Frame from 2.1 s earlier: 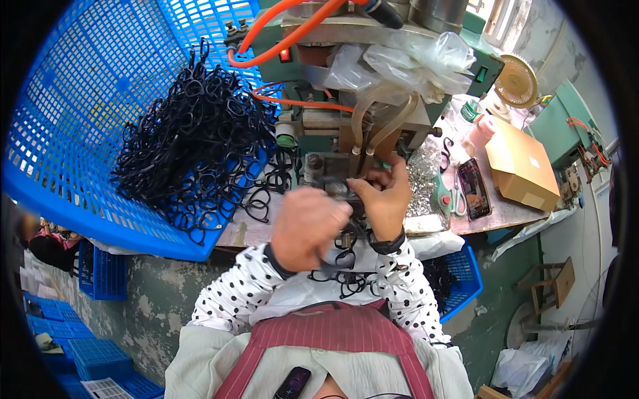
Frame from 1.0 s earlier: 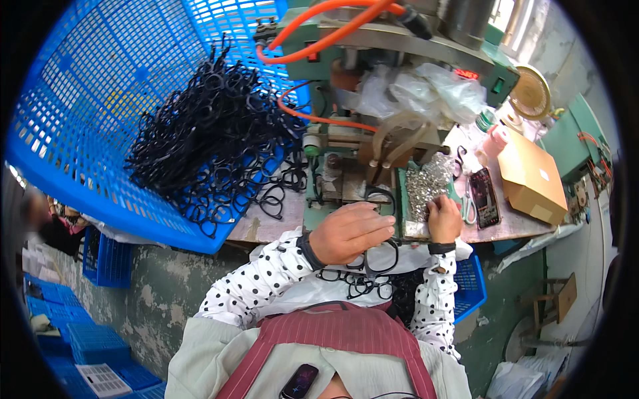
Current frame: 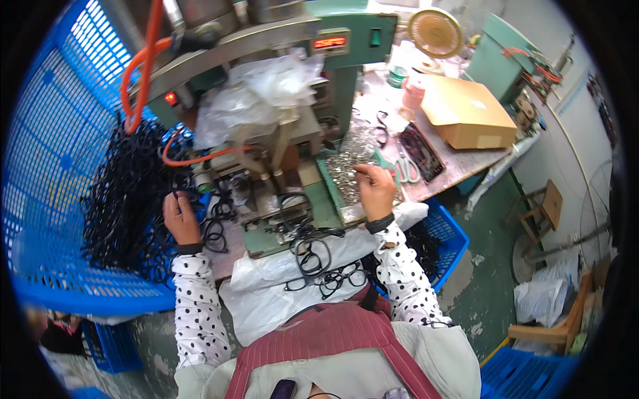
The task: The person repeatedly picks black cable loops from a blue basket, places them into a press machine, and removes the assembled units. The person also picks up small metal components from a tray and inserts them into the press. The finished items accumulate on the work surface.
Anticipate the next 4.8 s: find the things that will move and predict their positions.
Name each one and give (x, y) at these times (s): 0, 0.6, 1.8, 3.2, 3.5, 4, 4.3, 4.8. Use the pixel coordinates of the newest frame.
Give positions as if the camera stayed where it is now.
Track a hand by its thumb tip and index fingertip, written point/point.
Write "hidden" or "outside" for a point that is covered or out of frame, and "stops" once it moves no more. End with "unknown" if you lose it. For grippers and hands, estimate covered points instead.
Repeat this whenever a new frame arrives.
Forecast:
black eyeglass frame: (180, 196) (278, 211) (215, 174) (311, 234) (311, 234) (311, 234) hidden hidden
black eyeglass frame: hidden hidden hidden (218, 234) (213, 216) (296, 212) (321, 244) (322, 226)
left hand: (182, 195)/(185, 192) (311, 243)/(314, 228) (223, 190)/(223, 172) (207, 247)/(209, 239) (210, 222)/(207, 209) (314, 243)/(316, 222) (312, 258)/(321, 244) (312, 245)/(326, 230)
right hand: (358, 174)/(357, 169) (306, 187)/(308, 174) (286, 186)/(301, 162) (373, 165)/(372, 161) (357, 170)/(355, 165) (298, 194)/(305, 165) (287, 188)/(303, 154) (368, 181)/(374, 174)

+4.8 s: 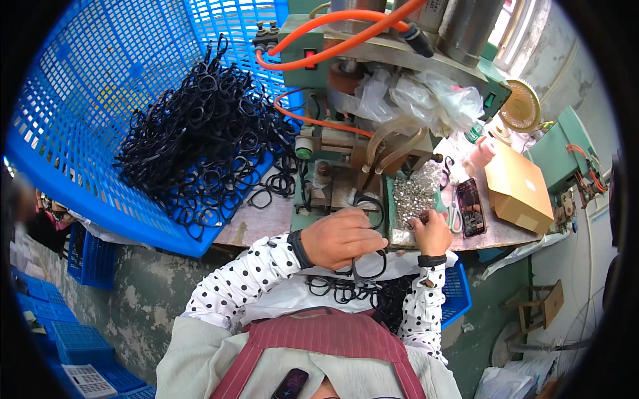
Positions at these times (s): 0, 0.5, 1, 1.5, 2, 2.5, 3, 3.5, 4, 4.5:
black eyeglass frame: hidden hidden (250, 146) (342, 211) (360, 252) (374, 238) (372, 237) (372, 237) (372, 237) hidden
black eyeglass frame: hidden hidden hidden hidden hidden hidden hidden (290, 190) (303, 189) (312, 138)
left hand: (362, 251)/(385, 243) (282, 152)/(287, 139) (241, 141)/(242, 140) (348, 230)/(362, 220) (360, 262)/(380, 255) (363, 253)/(387, 244) (308, 176)/(304, 173) (285, 170)/(282, 172) (294, 186)/(293, 174) (307, 148)/(307, 138)
right hand: (419, 214)/(427, 211) (424, 205)/(425, 204) (426, 204)/(427, 203) (386, 202)/(390, 189) (366, 190)/(389, 169) (419, 220)/(427, 216) (427, 206)/(427, 207) (430, 206)/(432, 202) (426, 195)/(429, 190) (375, 195)/(379, 188)

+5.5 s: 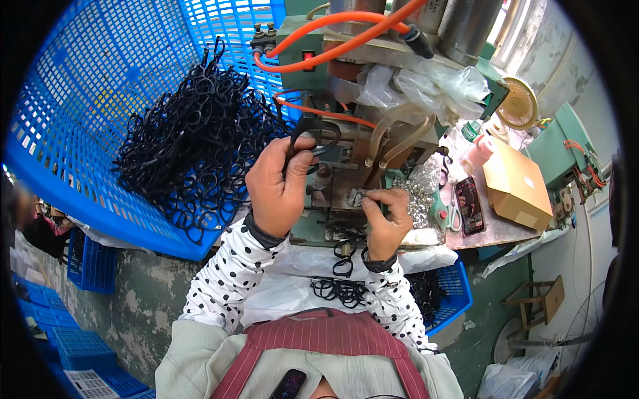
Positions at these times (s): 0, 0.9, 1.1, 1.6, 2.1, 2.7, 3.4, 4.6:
black eyeglass frame: (313, 139) (370, 240) (370, 238) (369, 240) (369, 240) (369, 240) hidden hidden
black eyeglass frame: hidden hidden hidden hidden (261, 191) (340, 206) (369, 238) (370, 239)
left hand: (305, 151)/(305, 142) (361, 249)/(380, 239) (362, 248)/(382, 239) (323, 217)/(328, 200) (273, 199)/(271, 192) (348, 231)/(366, 220) (359, 250)/(386, 243) (258, 151)/(262, 146)
right hand: (362, 201)/(372, 195) (409, 188)/(423, 177) (426, 210)/(433, 206) (415, 208)/(420, 207) (428, 206)/(429, 203) (386, 203)/(386, 192) (413, 193)/(427, 181) (422, 208)/(423, 204)

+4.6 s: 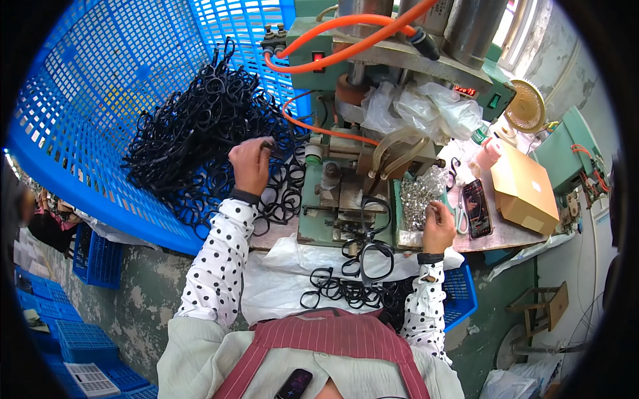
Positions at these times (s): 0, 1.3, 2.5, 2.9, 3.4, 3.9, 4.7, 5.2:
black eyeglass frame: (270, 149) (301, 124) (373, 238) (373, 238) (373, 238) hidden hidden hidden
black eyeglass frame: hidden hidden hidden hidden (303, 191) (315, 140) (375, 243) (376, 240)
left hand: (267, 150)/(271, 145) (307, 147)/(318, 134) (309, 190)/(315, 181) (275, 165)/(278, 161) (298, 191)/(293, 185) (318, 150)/(317, 139) (367, 254)/(387, 244) (368, 248)/(389, 240)
right hand: (429, 210)/(430, 206) (371, 194)/(394, 172) (428, 208)/(430, 205) (426, 209)/(428, 206) (416, 198)/(416, 193) (388, 196)/(392, 191) (409, 187)/(426, 172) (427, 210)/(433, 211)

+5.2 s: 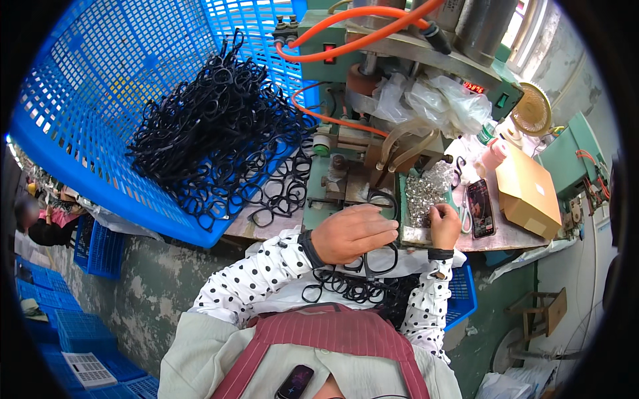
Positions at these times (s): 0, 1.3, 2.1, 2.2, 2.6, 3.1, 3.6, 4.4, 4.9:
black eyeglass frame: hidden (278, 159) (377, 233) (379, 234) (381, 233) (381, 233) (381, 233) hidden hidden
black eyeglass frame: hidden hidden hidden hidden hidden hidden (265, 215) (317, 181) (345, 176)
left hand: (372, 242)/(395, 234) (282, 148)/(283, 154) (372, 243)/(390, 236) (371, 243)/(390, 237) (369, 251)/(381, 235) (265, 175)/(267, 175) (262, 199)/(264, 204) (310, 175)/(313, 163) (348, 199)/(354, 181)
right hand: (432, 208)/(437, 209) (406, 195)/(406, 188) (431, 198)/(442, 191) (429, 203)/(438, 197) (430, 201)/(432, 201) (435, 201)/(436, 197) (439, 199)/(440, 197) (395, 192)/(402, 183) (374, 185)/(399, 170)

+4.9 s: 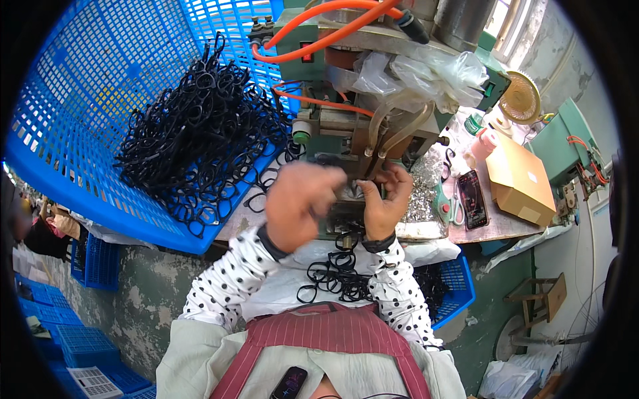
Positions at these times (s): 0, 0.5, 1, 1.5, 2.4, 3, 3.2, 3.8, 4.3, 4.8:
black eyeglass frame: (329, 175) (370, 230) (378, 226) (378, 226) hidden hidden hidden hidden hidden hidden
black eyeglass frame: hidden hidden hidden hidden (296, 189) (368, 231) (370, 230) (369, 230) (369, 230) hidden
black eyeglass frame: hidden hidden hidden hidden hidden hidden hidden (257, 195) (310, 185) (360, 240)
left hand: (331, 199)/(335, 180) (358, 238)/(379, 230) (283, 188)/(282, 179) (225, 164)/(208, 159) (303, 200)/(304, 184) (362, 242)/(379, 230) (363, 242)/(380, 230) (260, 202)/(263, 194) (321, 212)/(336, 198) (362, 253)/(379, 243)
right hand: (359, 182)/(383, 165) (412, 201)/(419, 194) (427, 193)/(428, 190) (426, 193)/(426, 188) (361, 184)/(384, 161) (421, 209)/(431, 205) (423, 199)/(425, 198) (429, 197)/(430, 194) (396, 190)/(397, 180) (363, 183)/(387, 162)

